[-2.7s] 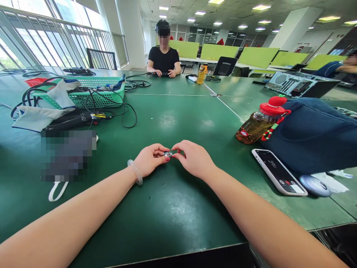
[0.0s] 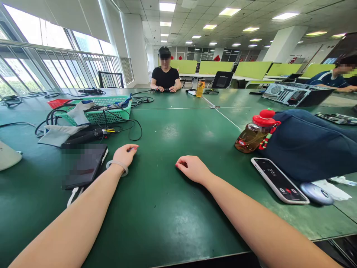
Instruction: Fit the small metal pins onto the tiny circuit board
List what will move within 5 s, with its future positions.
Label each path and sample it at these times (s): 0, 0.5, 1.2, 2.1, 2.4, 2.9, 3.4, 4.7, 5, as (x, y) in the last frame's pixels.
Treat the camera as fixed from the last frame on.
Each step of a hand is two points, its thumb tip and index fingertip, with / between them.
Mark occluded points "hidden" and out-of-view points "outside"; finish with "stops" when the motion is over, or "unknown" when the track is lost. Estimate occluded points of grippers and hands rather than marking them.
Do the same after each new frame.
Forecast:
left hand: (137, 149)/(138, 148) (172, 163)/(175, 162) (170, 166)/(173, 160) (172, 171)/(176, 159) (172, 172)/(176, 159) (173, 174)/(177, 159) (169, 167)/(171, 164) (172, 171)/(170, 165) (172, 172)/(170, 166)
right hand: (178, 164)/(178, 168) (176, 176)/(174, 168) (175, 169)/(176, 172) (175, 167)/(176, 170) (176, 167)/(176, 169) (174, 169)/(175, 171) (179, 173)/(178, 173) (181, 172)/(180, 171) (182, 172)/(182, 174)

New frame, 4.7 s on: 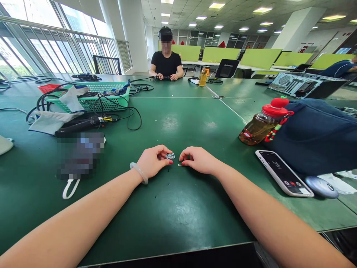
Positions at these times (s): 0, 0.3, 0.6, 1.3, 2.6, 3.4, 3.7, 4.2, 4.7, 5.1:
right hand: (182, 163)/(181, 163) (183, 163)/(183, 165) (182, 162)/(182, 164) (186, 161)/(185, 163) (176, 158)/(174, 161) (177, 158)/(175, 160) (177, 159)/(175, 161) (174, 160)/(177, 158) (172, 166)/(172, 164) (173, 165)/(174, 166)

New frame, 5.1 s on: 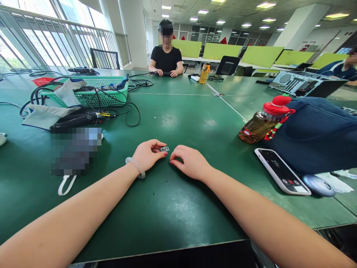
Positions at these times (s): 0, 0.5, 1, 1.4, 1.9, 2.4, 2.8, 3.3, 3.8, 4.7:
tiny blue circuit board: (165, 149) (169, 152) (169, 150) (169, 153) (169, 155) (169, 155) (171, 156) (170, 151) (166, 152) hidden
small metal pin: (180, 166) (180, 166) (180, 166) (178, 167) (179, 159) (179, 151) hidden hidden hidden hidden
left hand: (168, 154)/(166, 147) (174, 157)/(169, 151) (173, 157)/(171, 150) (173, 159)/(170, 152) (173, 162)/(170, 154) (174, 163)/(171, 155) (176, 164)/(172, 157) (174, 156)/(174, 147) (174, 157)/(175, 151) (124, 140)/(125, 139)
right hand: (172, 162)/(173, 163) (175, 152)/(177, 154) (177, 151)/(173, 149) (180, 167)/(179, 166) (182, 162)/(180, 162) (183, 150)/(183, 153) (177, 155)/(175, 157) (174, 156)/(174, 152) (166, 159)/(170, 155) (177, 151)/(176, 155)

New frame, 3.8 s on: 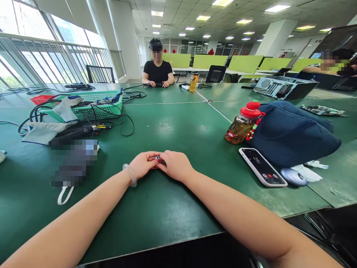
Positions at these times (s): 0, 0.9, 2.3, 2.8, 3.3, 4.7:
left hand: (164, 161)/(166, 156) (120, 150)/(121, 149) (157, 157)/(161, 154) (163, 164)/(165, 154) (164, 165)/(165, 153) (157, 159)/(163, 154)
right hand: (158, 164)/(162, 161) (167, 156)/(167, 160) (165, 169)/(164, 169) (165, 156)/(165, 160) (164, 156)/(165, 160) (172, 163)/(172, 165)

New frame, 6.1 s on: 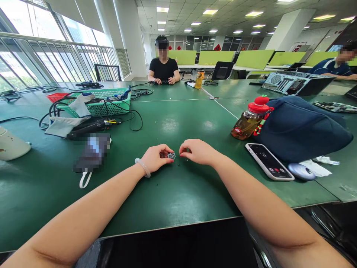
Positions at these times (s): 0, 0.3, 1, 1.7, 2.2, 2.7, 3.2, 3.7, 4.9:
right hand: (182, 156)/(181, 157) (188, 161)/(189, 161) (176, 155)/(173, 157) (176, 155)/(173, 158) (175, 156)/(175, 159) (172, 157)/(178, 155) (173, 156)/(177, 156) (174, 156)/(172, 158) (182, 151)/(182, 154)

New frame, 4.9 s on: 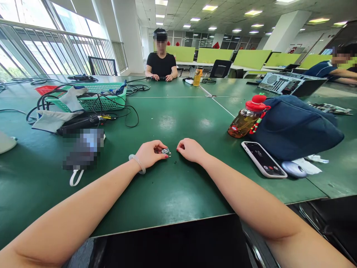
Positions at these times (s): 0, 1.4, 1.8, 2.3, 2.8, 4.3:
right hand: (179, 149)/(179, 152) (169, 152)/(169, 153) (175, 162)/(174, 157) (175, 152)/(175, 154) (171, 148)/(169, 147) (171, 145)/(170, 149)

